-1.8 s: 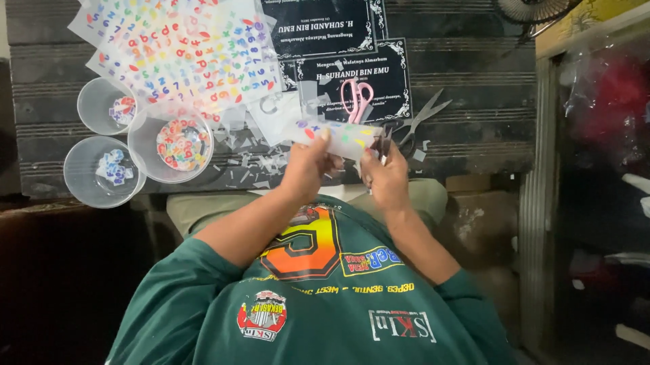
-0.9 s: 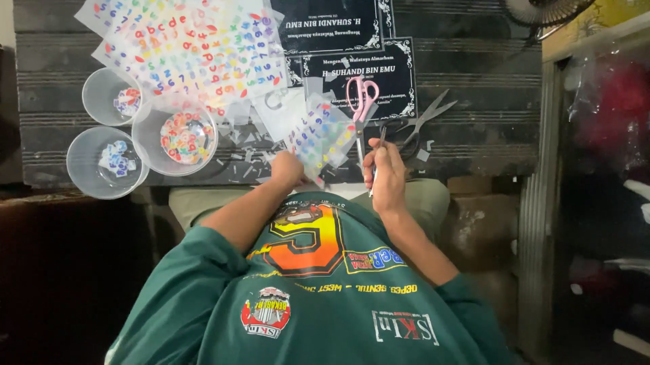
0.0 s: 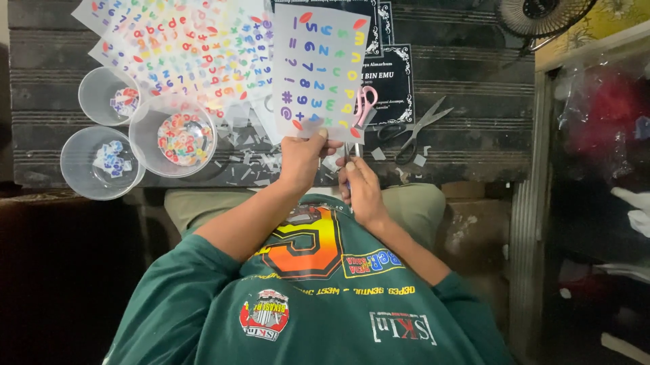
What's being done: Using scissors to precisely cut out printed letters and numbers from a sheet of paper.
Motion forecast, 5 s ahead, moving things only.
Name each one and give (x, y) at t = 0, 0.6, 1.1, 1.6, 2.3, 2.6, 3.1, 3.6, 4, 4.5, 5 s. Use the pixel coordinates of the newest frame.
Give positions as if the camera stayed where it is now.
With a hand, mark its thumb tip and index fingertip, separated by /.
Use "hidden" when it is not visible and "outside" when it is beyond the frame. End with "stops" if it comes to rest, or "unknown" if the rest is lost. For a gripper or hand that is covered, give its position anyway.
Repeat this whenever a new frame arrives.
half sheet of colorful letters and numbers: (320, 73) (323, 92) (325, 92) (329, 94) (328, 95) (328, 97) (326, 102) (326, 101) (320, 104) stops
left hand: (325, 132)/(334, 142) (330, 142)/(331, 141) (329, 143)/(333, 147) (332, 147)/(333, 147) (331, 147)/(335, 148) (332, 149)/(333, 150) (327, 150)/(325, 149) (327, 151)/(324, 148) (327, 153)/(323, 150) stops

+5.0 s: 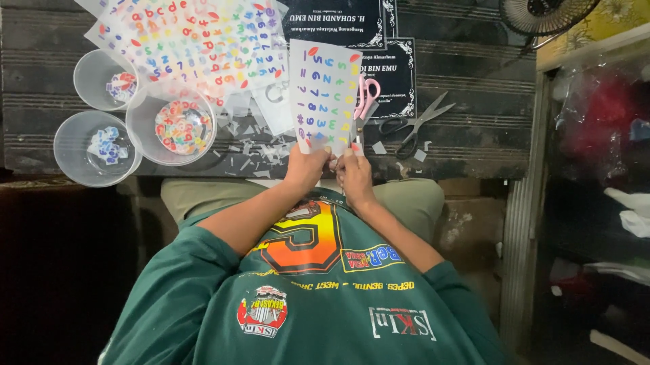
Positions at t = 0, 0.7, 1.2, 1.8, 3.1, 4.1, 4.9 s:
half sheet of colorful letters and numbers: (324, 96) (327, 96) (327, 96) (326, 97) (331, 97) (277, 96) (279, 95)
small metal thread snips: (347, 154) (349, 154) (348, 155) (348, 154) (349, 155) (372, 157) (323, 114)
left hand: (334, 148)/(327, 144) (331, 145)/(327, 142) (332, 145)/(327, 143) (334, 146)/(325, 142) (335, 150)/(330, 147) (289, 141)/(278, 134) (293, 161)/(291, 156)
right hand: (345, 151)/(339, 169) (347, 149)/(339, 168) (347, 148)/(339, 166) (347, 148)/(340, 168) (345, 151)/(341, 167) (365, 153)/(364, 158) (323, 122)/(328, 112)

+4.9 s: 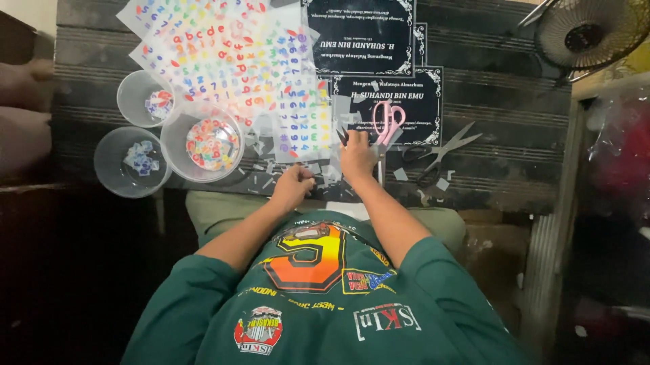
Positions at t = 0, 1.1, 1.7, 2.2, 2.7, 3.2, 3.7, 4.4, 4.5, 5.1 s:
small metal thread snips: (344, 138) (369, 172) (358, 181) (361, 184) (360, 183) (360, 182) (360, 179) (360, 180) (361, 180) (366, 163)
left hand: (312, 183)/(310, 177) (278, 143)/(270, 120) (285, 138)/(265, 115) (265, 139)/(255, 120) (265, 132)/(262, 131) (261, 141)/(257, 141) (267, 146)/(260, 142) (268, 143)/(265, 143) (275, 146)/(270, 146) (331, 162)/(334, 162)
right hand: (345, 146)/(350, 137) (365, 168)/(362, 159) (355, 177)/(353, 170) (357, 181)/(356, 174) (355, 180)/(354, 172) (355, 179)/(353, 172) (354, 177)/(354, 170) (354, 177)/(354, 171) (355, 177)/(354, 171) (356, 158)/(346, 157)

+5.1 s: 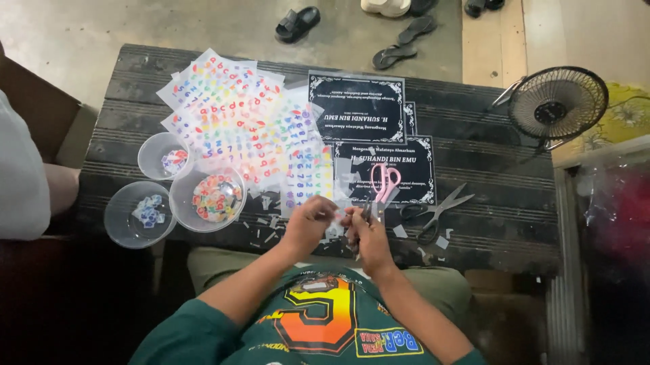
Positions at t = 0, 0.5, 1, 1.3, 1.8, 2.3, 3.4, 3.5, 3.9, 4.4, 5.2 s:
small paper piece with red print: (339, 215) (344, 217) (351, 212) (350, 208) (352, 209) (352, 214) (352, 213) (351, 212) (355, 214) stops
left hand: (331, 217)/(334, 217) (337, 223)/(341, 223) (348, 217)/(348, 219) (343, 207)/(346, 212) (348, 208)/(350, 212) (353, 216)/(352, 223) (347, 210)/(345, 213) (347, 208)/(345, 211) (350, 212)/(349, 215) stops
right hand: (355, 214)/(345, 213) (348, 221)/(347, 213) (353, 218)/(355, 215) (363, 220)/(351, 217) (372, 215)/(356, 220) (358, 218)/(362, 204) (359, 221)/(347, 237) (360, 221)/(349, 239) (360, 220)/(349, 239) stops

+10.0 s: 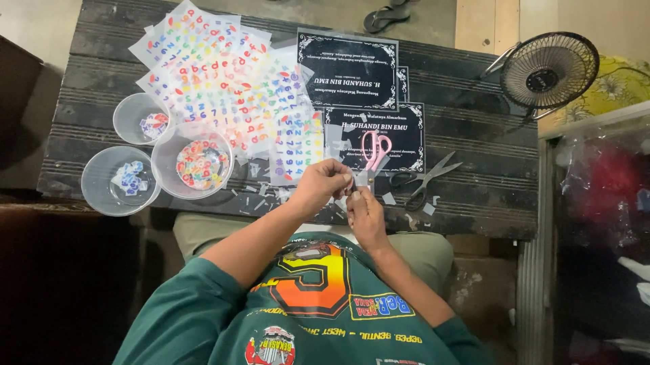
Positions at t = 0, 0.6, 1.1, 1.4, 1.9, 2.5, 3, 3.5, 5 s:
small metal thread snips: (354, 192) (355, 192) (356, 191) (357, 192) (358, 192) (355, 207) (361, 193) stops

